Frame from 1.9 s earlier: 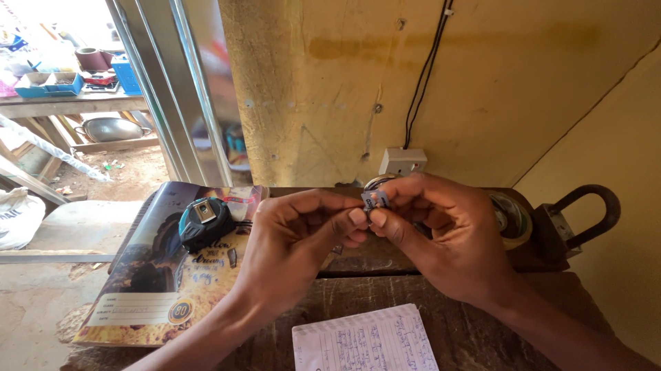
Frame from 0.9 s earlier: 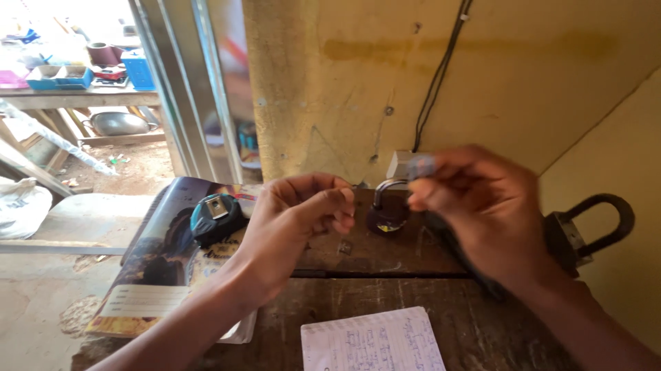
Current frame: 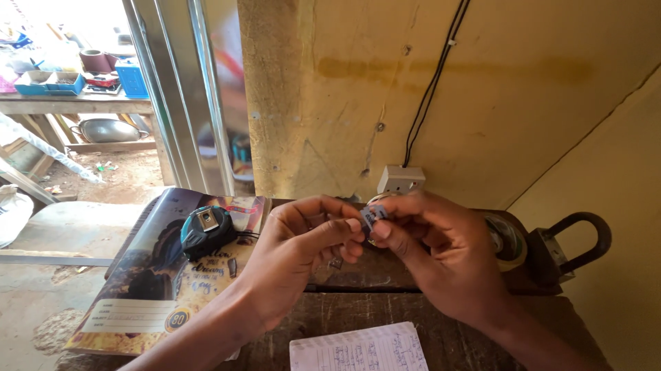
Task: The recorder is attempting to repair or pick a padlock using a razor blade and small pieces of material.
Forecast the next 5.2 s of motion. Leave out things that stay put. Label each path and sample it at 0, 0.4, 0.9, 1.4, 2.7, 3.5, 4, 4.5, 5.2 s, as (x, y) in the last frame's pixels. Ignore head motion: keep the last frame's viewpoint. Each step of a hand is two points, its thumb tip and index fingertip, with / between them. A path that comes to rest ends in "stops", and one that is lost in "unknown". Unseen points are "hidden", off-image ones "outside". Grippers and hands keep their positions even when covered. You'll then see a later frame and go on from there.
left hand: (350, 224)/(360, 223) (354, 226)/(367, 223) (354, 224)/(367, 221) (354, 226)/(367, 223) (351, 223)/(364, 223) (357, 227)/(369, 220) (358, 223)/(368, 240) (359, 225)/(369, 242) (362, 229)/(371, 247)

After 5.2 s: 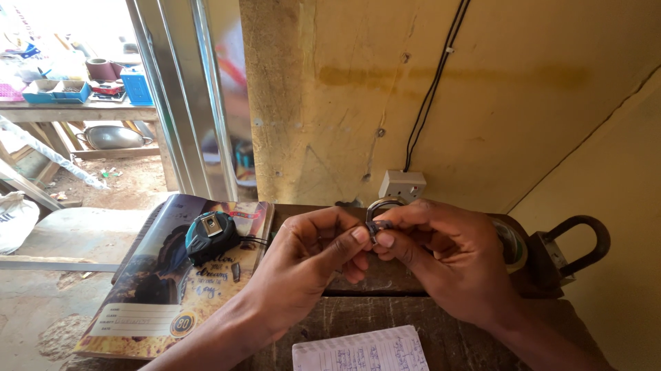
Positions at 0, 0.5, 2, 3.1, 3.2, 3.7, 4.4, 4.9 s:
steel razor blade: (379, 227) (378, 230) (377, 216) (379, 211) (380, 211) (370, 219) (370, 223) (392, 198)
left hand: (364, 232)/(373, 250) (368, 237)/(371, 253) (361, 239)/(367, 227) (349, 228)/(360, 219) (352, 229)/(362, 220) (364, 241)/(354, 224) (360, 236)/(335, 219) (342, 236)/(350, 227)
right hand: (389, 243)/(383, 225) (391, 246)/(382, 228) (388, 236)/(381, 217) (395, 222)/(386, 196) (395, 221)/(386, 196) (386, 229)/(372, 209) (387, 230)/(371, 213) (404, 211)/(396, 186)

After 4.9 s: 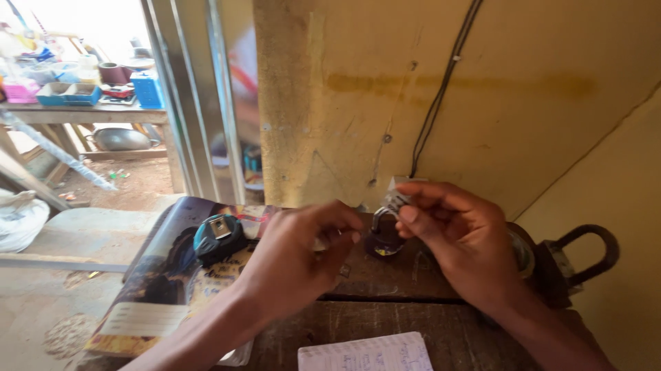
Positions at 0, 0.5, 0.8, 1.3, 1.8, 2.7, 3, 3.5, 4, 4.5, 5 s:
steel razor blade: (398, 202) hidden hidden hidden hidden (297, 205) hidden hidden hidden (259, 221) (259, 221)
green and white paper blade wrapper: hidden hidden hidden hidden hidden (293, 233) (293, 233) (293, 233) (324, 237) (361, 241) (364, 239)
left hand: (347, 238)/(356, 229) (327, 262)/(348, 251) (303, 230)/(326, 213) (301, 239)/(295, 233) (299, 218)/(301, 216) (287, 204)/(302, 189) (264, 209)/(265, 216) (266, 212)/(254, 211) (292, 235)/(294, 224) (356, 237)/(358, 230) (356, 231)/(361, 210)
right hand: (409, 214)/(402, 190) (388, 237)/(380, 216) (387, 239)/(377, 215) (388, 244)/(377, 220) (376, 256)/(372, 244) (379, 250)/(378, 205) (377, 250)/(370, 216) (378, 253)/(369, 219) (374, 251)/(367, 223) (373, 254)/(373, 224) (383, 251)/(372, 228)

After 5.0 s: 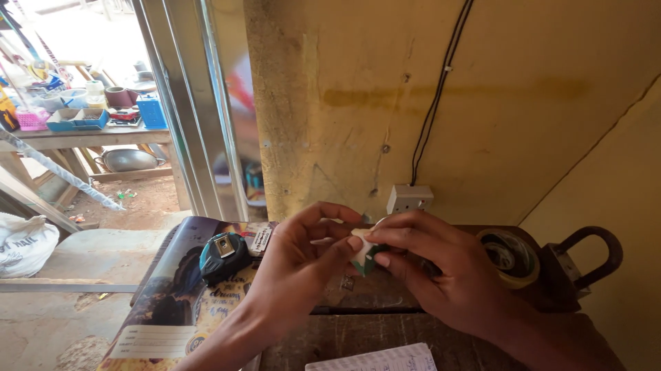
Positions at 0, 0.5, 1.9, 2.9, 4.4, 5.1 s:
green and white paper blade wrapper: (365, 250) (358, 238) (368, 236) stops
left hand: (356, 243)/(360, 222) (339, 228)/(342, 214) (357, 248)/(362, 230) (346, 251)/(360, 221) (357, 261)/(364, 232) (352, 259)/(358, 233)
right hand: (384, 261)/(372, 239) (386, 264)/(383, 257) (389, 236)/(381, 225) (381, 249)/(368, 215) (381, 258)/(380, 241) (381, 257)/(372, 233)

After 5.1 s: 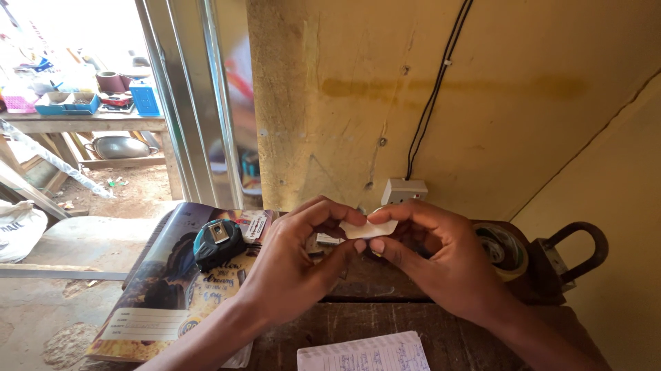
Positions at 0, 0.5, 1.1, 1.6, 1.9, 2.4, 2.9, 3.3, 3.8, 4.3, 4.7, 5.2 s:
green and white paper blade wrapper: (368, 229) (367, 231) (366, 228) (367, 233) (367, 237) (368, 241) (359, 263) (358, 258) (372, 241) (363, 239) (365, 237) (369, 236)
left hand: (351, 247)/(359, 222) (353, 234)/(354, 232) (348, 227)/(351, 218) (353, 233)/(356, 224) (359, 240)/(360, 226) (359, 247)/(363, 241) (365, 248)/(369, 247) (364, 239)/(369, 240) (365, 250)/(367, 244) (357, 251)/(356, 250) (359, 245)/(365, 233) (356, 235)/(355, 226)
right hand: (379, 247)/(372, 223) (383, 238)/(375, 233) (399, 227)/(384, 218) (391, 234)/(377, 222) (388, 237)/(378, 221) (381, 249)/(383, 216) (382, 257)/(396, 230) (382, 252)/(384, 220) (380, 250)/(370, 237) (383, 247)/(379, 240) (380, 246)/(373, 231) (384, 237)/(375, 226)

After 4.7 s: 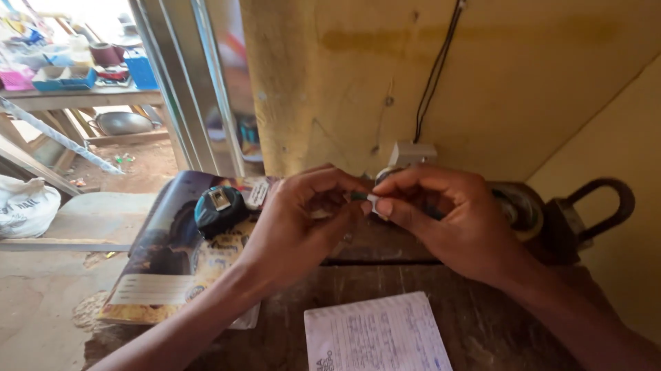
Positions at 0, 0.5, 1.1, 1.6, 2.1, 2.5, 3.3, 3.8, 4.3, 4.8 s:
green and white paper blade wrapper: (369, 200) (373, 199) (371, 205) (373, 216) (368, 216) (368, 215) (366, 223) (371, 225) (381, 196) (373, 196)
right hand: (385, 209)/(378, 194) (389, 199)/(380, 188) (384, 205)/(381, 197) (391, 200)/(381, 193) (386, 207)/(380, 196) (383, 213)/(377, 205) (382, 212)/(376, 210) (385, 211)/(380, 208) (397, 189)/(390, 185) (392, 197)/(387, 183)

